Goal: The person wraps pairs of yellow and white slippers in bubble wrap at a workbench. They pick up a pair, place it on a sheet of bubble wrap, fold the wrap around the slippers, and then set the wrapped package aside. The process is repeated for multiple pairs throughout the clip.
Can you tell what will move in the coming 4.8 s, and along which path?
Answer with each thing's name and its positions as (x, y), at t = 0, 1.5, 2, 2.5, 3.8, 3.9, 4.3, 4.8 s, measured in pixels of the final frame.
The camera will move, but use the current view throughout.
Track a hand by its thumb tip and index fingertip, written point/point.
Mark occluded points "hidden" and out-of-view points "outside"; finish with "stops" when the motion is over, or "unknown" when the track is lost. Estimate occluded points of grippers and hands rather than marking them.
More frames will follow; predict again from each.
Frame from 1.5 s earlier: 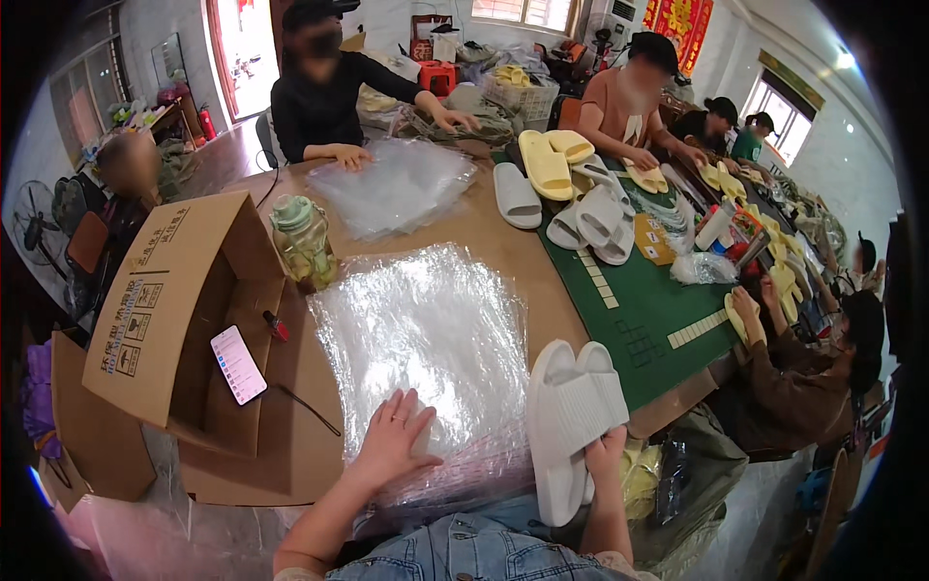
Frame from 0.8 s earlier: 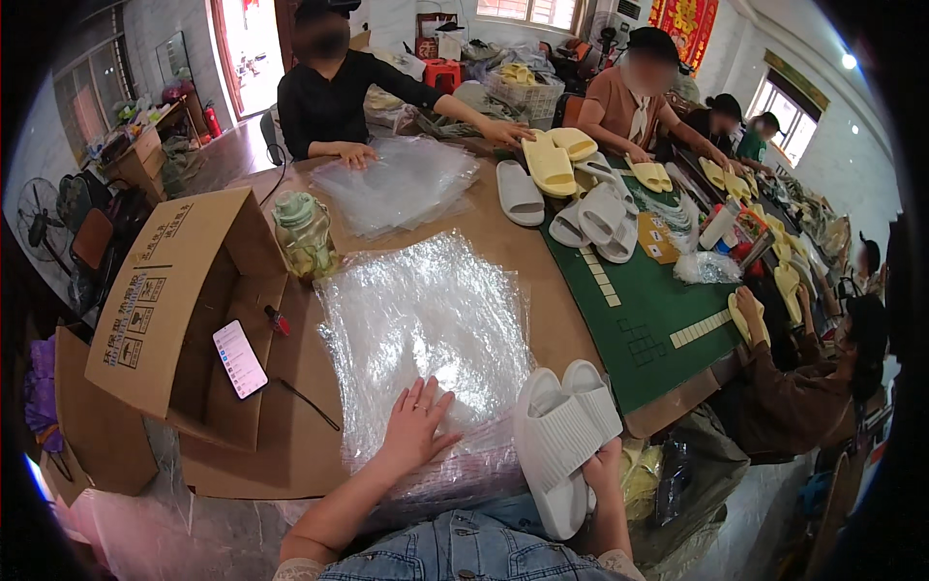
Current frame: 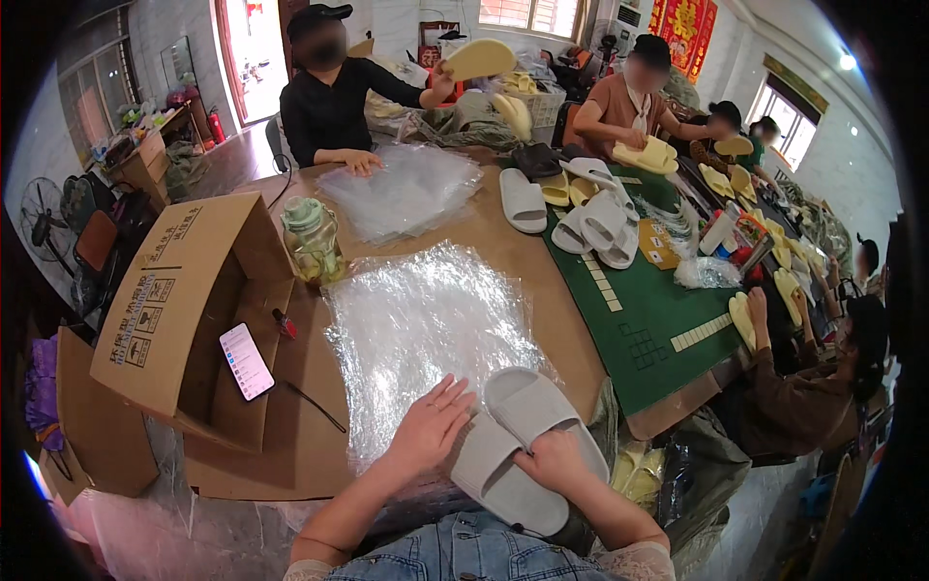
pair of white slippers: (525, 447) (464, 368) (465, 372) (656, 424) (657, 466) (656, 460) (654, 470) (654, 470)
pair of yellow slippers: (745, 320) (745, 320) (745, 320) (745, 320) (745, 320) (745, 320) (668, 355) (625, 383)
clear plastic bag: (436, 363) (449, 372) (454, 376) (654, 437) (655, 470) (655, 464) (653, 473) (653, 473)
right hand: (511, 455)/(531, 451) (474, 374)/(493, 373) (466, 372)/(481, 375) (666, 445)/(672, 450) (654, 467)/(657, 473) (674, 451)/(678, 456) (670, 361)/(682, 351) (640, 376)/(648, 379)

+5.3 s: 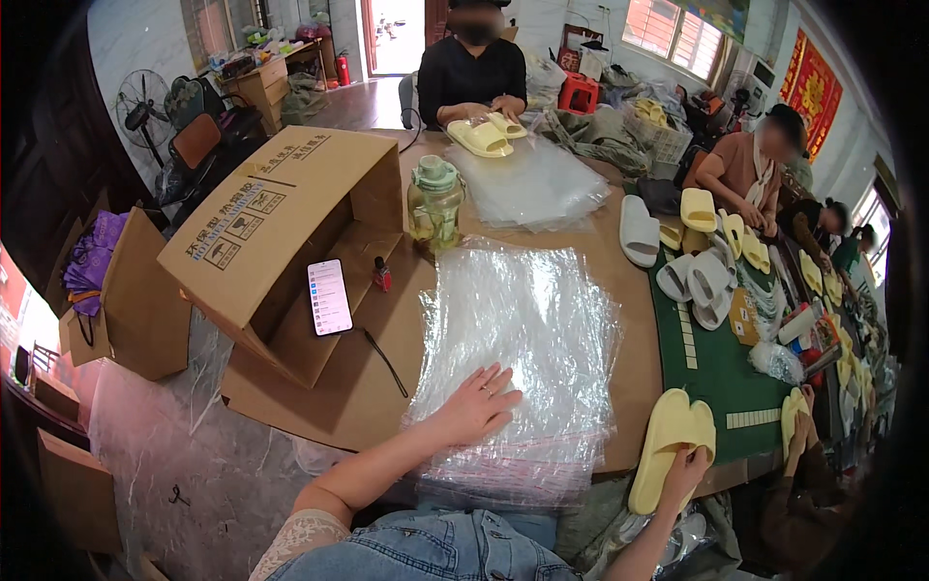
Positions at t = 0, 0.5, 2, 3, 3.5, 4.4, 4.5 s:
pair of yellow slippers: (674, 447) (578, 477) (540, 375) stops
left hand: (507, 415)/(518, 390) (521, 391)/(533, 371) (515, 376)/(525, 338) (496, 376)/(504, 338) stops
right hand: (685, 450)/(688, 451) (583, 487)/(592, 470) (529, 411)/(541, 389) (519, 506)/(513, 474) (525, 380)/(544, 381) (520, 383)/(538, 387) (520, 384)/(538, 386)

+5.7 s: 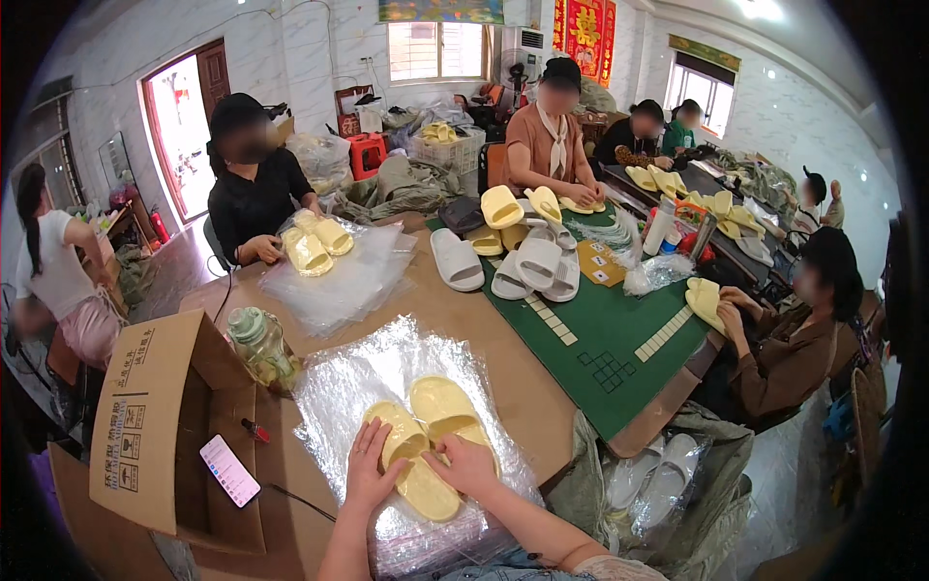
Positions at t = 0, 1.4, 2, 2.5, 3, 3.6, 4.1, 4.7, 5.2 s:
pair of yellow slippers: (431, 444) (430, 443) (429, 444) (429, 445) (429, 445) (429, 444) (440, 453) (466, 463) (636, 439)
clear plastic bag: (424, 450) (423, 448) (423, 449) (424, 449) (423, 449) (423, 450) (434, 460) (465, 468) (634, 445)
left hand: (404, 463)/(387, 428) (405, 463)/(389, 427) (406, 463)/(387, 427) (405, 462)/(388, 426) (405, 462)/(388, 426) (402, 458)/(387, 425) (384, 451)/(378, 427) (388, 452)/(376, 425) (382, 455)/(367, 427)
right hand: (424, 456)/(443, 450) (424, 455)/(444, 450) (425, 456)/(443, 450) (423, 456)/(443, 451) (424, 456)/(443, 450) (423, 453)/(449, 436) (444, 452)/(457, 449) (464, 461)/(474, 458) (666, 436)/(671, 440)

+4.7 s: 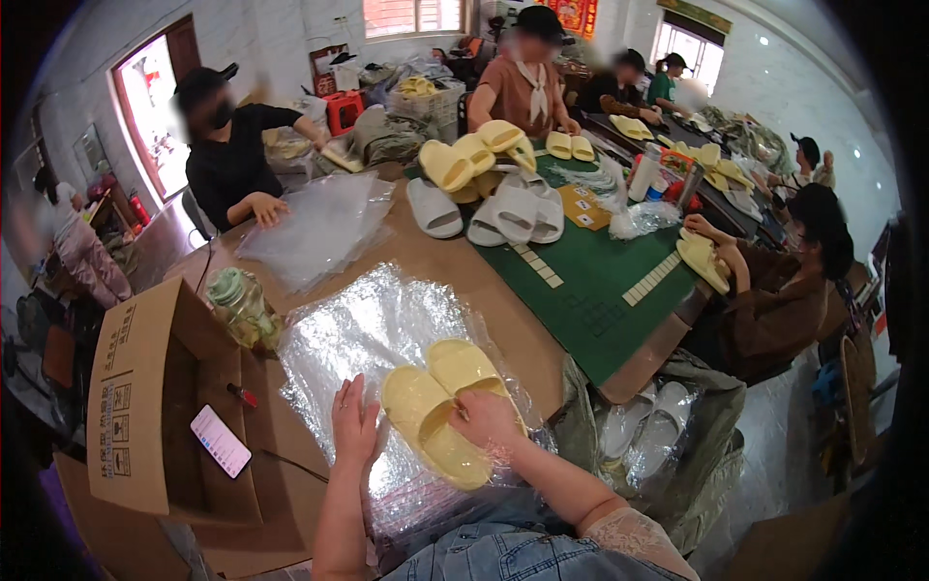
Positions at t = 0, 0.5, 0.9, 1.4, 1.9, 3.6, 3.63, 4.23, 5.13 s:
pair of yellow slippers: (451, 411) (631, 377) (650, 427) (640, 438) (654, 441) (655, 455) stops
pair of white slippers: (525, 212) (525, 212) (525, 212) (525, 212) (525, 212) (537, 238) (537, 246) (519, 307) (516, 337)
clear plastic bag: (451, 417) (630, 383) (645, 435) (637, 444) (650, 446) (655, 455) stops
right hand: (451, 411)/(462, 407) (656, 380)/(661, 385) (677, 409)/(686, 409) (624, 457)/(626, 454) (638, 465)/(648, 460) (556, 288)/(557, 271) (548, 299)/(551, 279) (546, 297)/(550, 269) (516, 346)/(517, 320)

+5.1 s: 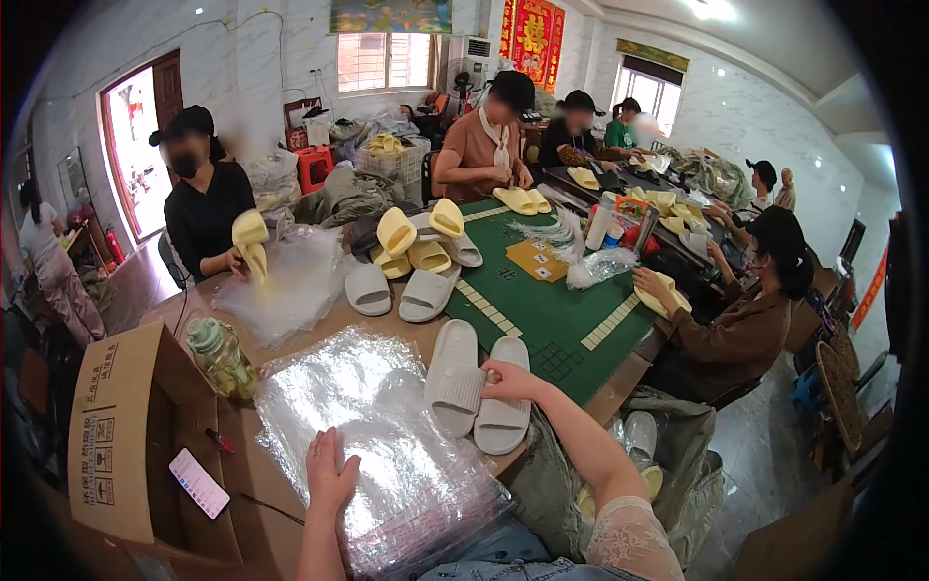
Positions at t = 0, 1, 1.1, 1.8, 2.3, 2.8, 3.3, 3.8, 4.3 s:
pair of white slippers: (479, 386) (494, 384) (494, 381) (505, 373) (508, 436) (442, 467) (485, 498) (445, 485) (390, 439)
clear plastic bag: (380, 447) (380, 447) (380, 447) (380, 447) (369, 446) (361, 447) (370, 447) (373, 450) (379, 452)
left hand: (356, 462)/(332, 431) (358, 460)/(334, 432) (358, 459)/(336, 432) (410, 506)/(390, 474) (393, 483)/(389, 464) (399, 492)/(388, 466) (381, 468)/(381, 453) (431, 493)/(434, 468) (430, 526)/(430, 495)
right hand: (481, 395)/(481, 371) (488, 375)/(507, 360) (491, 370)/(507, 364) (513, 360)/(522, 361) (518, 429)/(514, 408) (448, 459)/(450, 447) (499, 491)/(476, 480) (449, 485)/(454, 478) (390, 443)/(398, 428)

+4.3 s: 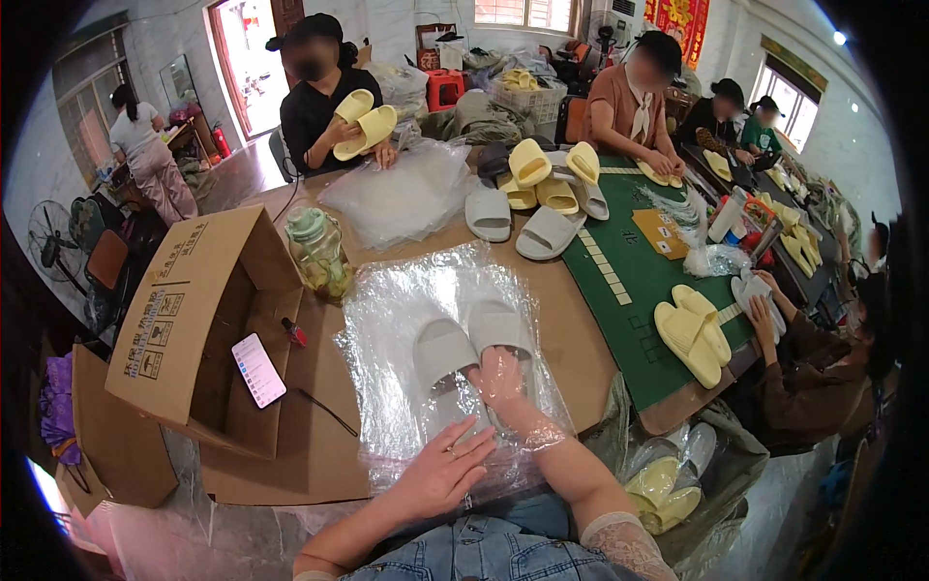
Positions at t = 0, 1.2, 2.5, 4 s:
pair of white slippers: (473, 370) (473, 375) (664, 477) (687, 468)
pair of yellow slippers: (692, 334) (692, 334) (692, 334) (623, 340)
clear plastic bag: (457, 381) (462, 380) (658, 483) (684, 472)
left hand: (482, 473)/(495, 440) (438, 390)/(426, 348) (399, 372)/(390, 344) (427, 381)/(415, 356)
right hand: (471, 375)/(483, 361) (469, 377)/(487, 368) (642, 507)/(644, 510) (634, 342)/(640, 340)

